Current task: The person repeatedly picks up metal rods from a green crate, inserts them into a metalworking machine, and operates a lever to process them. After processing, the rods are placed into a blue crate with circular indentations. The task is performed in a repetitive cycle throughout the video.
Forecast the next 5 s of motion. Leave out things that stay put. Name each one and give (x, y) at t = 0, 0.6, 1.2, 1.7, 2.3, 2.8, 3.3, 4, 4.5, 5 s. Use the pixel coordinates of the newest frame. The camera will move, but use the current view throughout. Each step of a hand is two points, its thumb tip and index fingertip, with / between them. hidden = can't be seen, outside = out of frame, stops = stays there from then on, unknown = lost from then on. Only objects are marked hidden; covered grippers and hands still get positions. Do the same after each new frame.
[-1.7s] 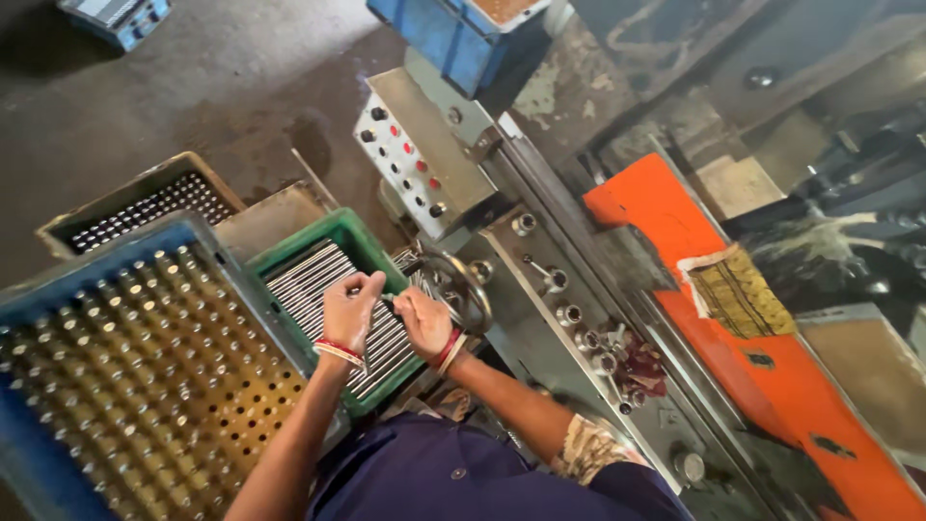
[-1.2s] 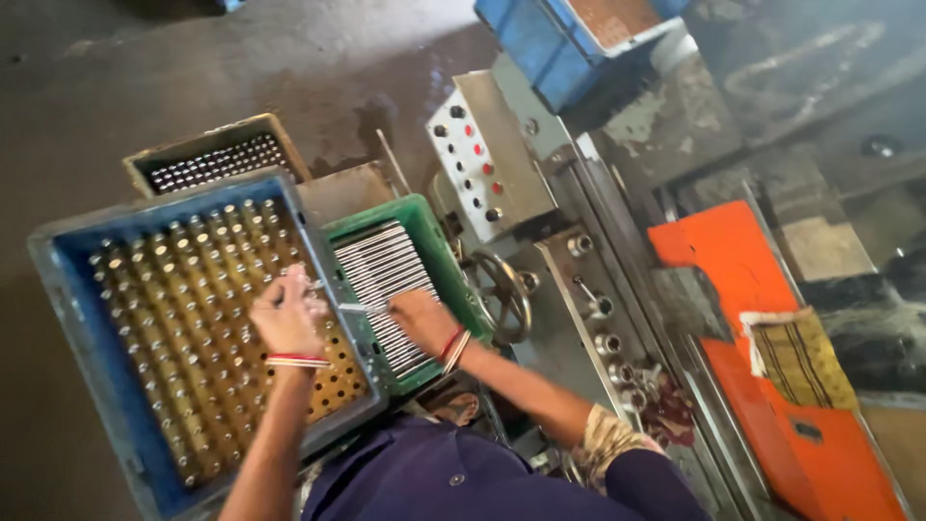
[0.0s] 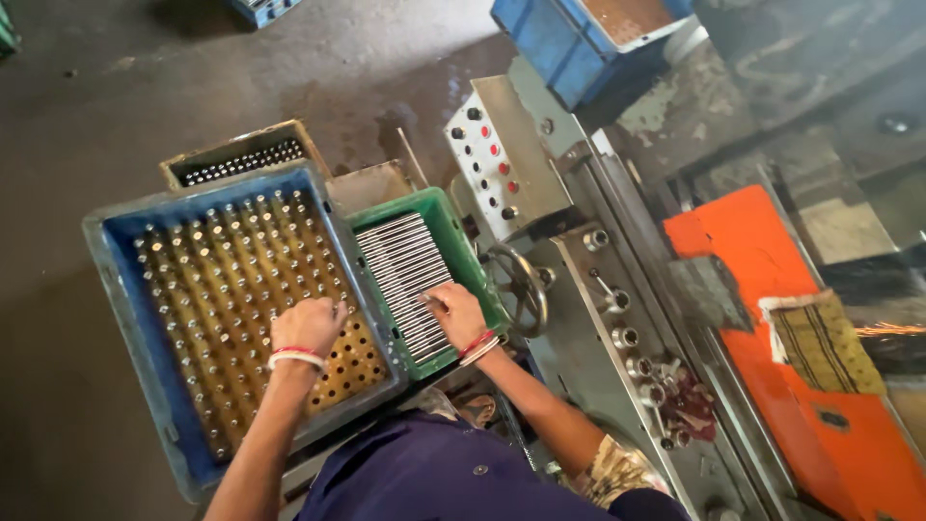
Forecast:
steel rod: hidden (419, 349) (434, 370) (450, 368) (450, 379) (426, 344) hidden hidden hidden (730, 267)
left hand: (345, 304)/(329, 321) (371, 304)/(378, 324) (424, 309)/(424, 316) (451, 333)/(441, 359) (467, 347)/(458, 369) (428, 274)/(427, 294) (479, 295)/(474, 312) (454, 297)/(451, 304) (459, 270)/(460, 273) (797, 227)/(801, 226)
right hand: (429, 304)/(424, 299) (448, 370)/(458, 373) (443, 399)/(461, 384) (473, 400)/(476, 392) (457, 405)/(461, 431) (531, 402)/(542, 429) (562, 479)/(551, 509) (539, 445)/(534, 475) (575, 477)/(580, 484) outside

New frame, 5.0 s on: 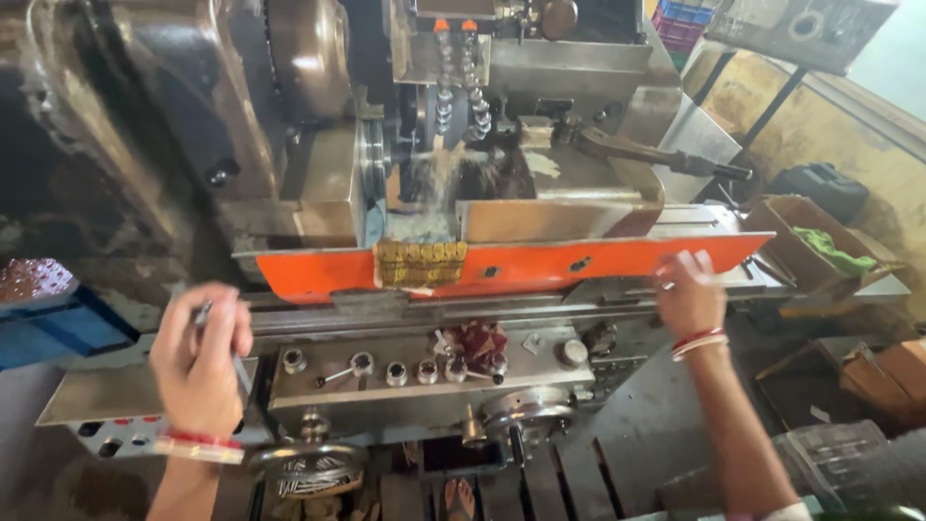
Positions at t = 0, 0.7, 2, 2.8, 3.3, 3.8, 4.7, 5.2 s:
steel rod: (240, 373) (447, 214) (459, 189) (465, 190) (443, 163) (445, 156) stops
steel rod: hidden (445, 151) (449, 158) (443, 167) (440, 172) (438, 168) (343, 199) outside
long tailstock lever with dark grip: (666, 156) (649, 153) (646, 161) (648, 158) (649, 158) (652, 160) (675, 159) (675, 159)
left hand: (227, 305)/(231, 298) (436, 156)/(441, 166) (420, 143)/(438, 149) (428, 169)/(438, 164) (416, 154)/(417, 155) (416, 149)/(418, 148) (366, 188)/(359, 190) (175, 480)/(174, 483)
right hand: (660, 273)/(664, 266) (695, 146)/(715, 176) (700, 155)/(718, 184) (703, 150)/(719, 170) (705, 150)/(719, 167) (693, 165)/(718, 166) (396, 390)/(373, 363) (329, 398)/(325, 359)

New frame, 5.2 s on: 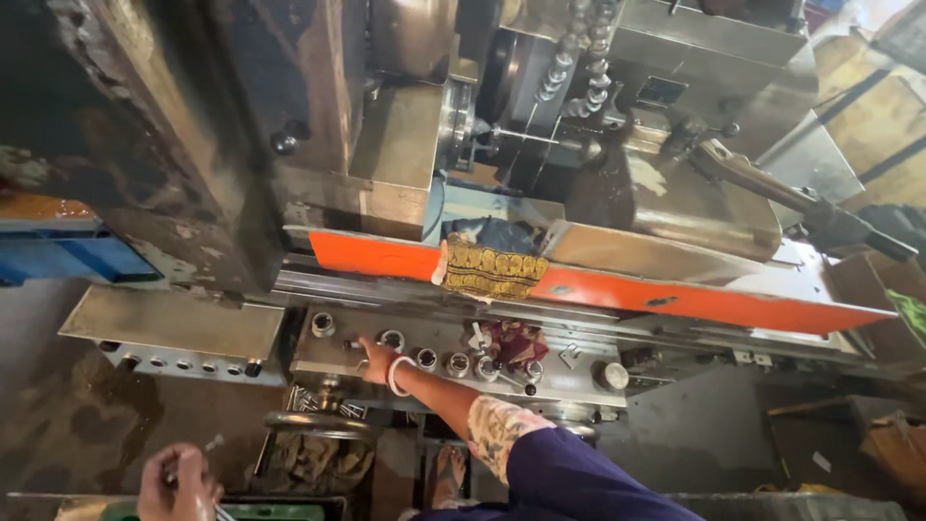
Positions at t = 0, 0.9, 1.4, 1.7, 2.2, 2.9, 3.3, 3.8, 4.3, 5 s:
steel rod: (217, 509) (233, 505) outside outside outside outside hidden hidden hidden hidden
left hand: (191, 449)/(190, 450) (213, 487)/(222, 508) (207, 518)/outside outside outside outside outside outside outside outside
right hand: (353, 377)/(354, 332) (250, 489)/(249, 515) (240, 520)/outside outside outside outside outside outside outside outside

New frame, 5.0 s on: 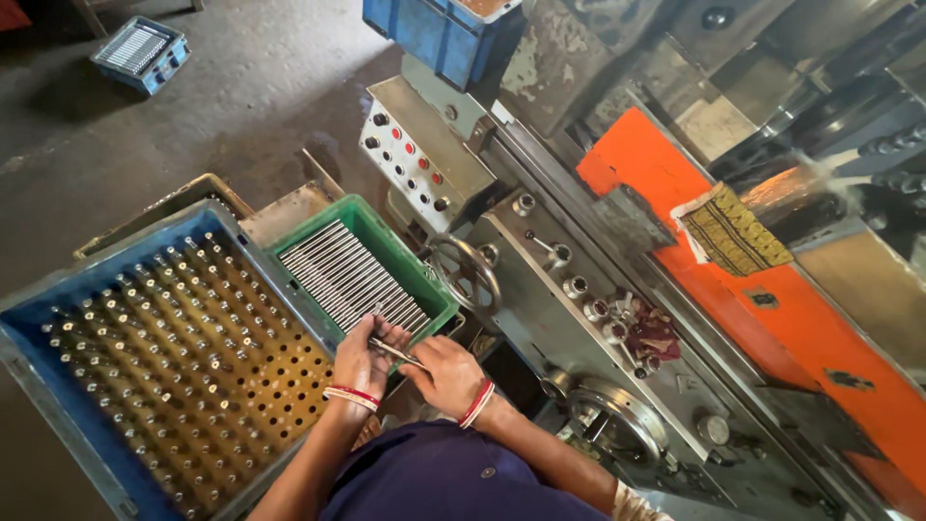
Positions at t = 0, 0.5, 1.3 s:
left hand: (368, 314)/(379, 321) (397, 320)/(392, 340) (401, 323)/(397, 351)
right hand: (403, 369)/(417, 358) (430, 361)/(427, 353) (428, 368)/(424, 353)

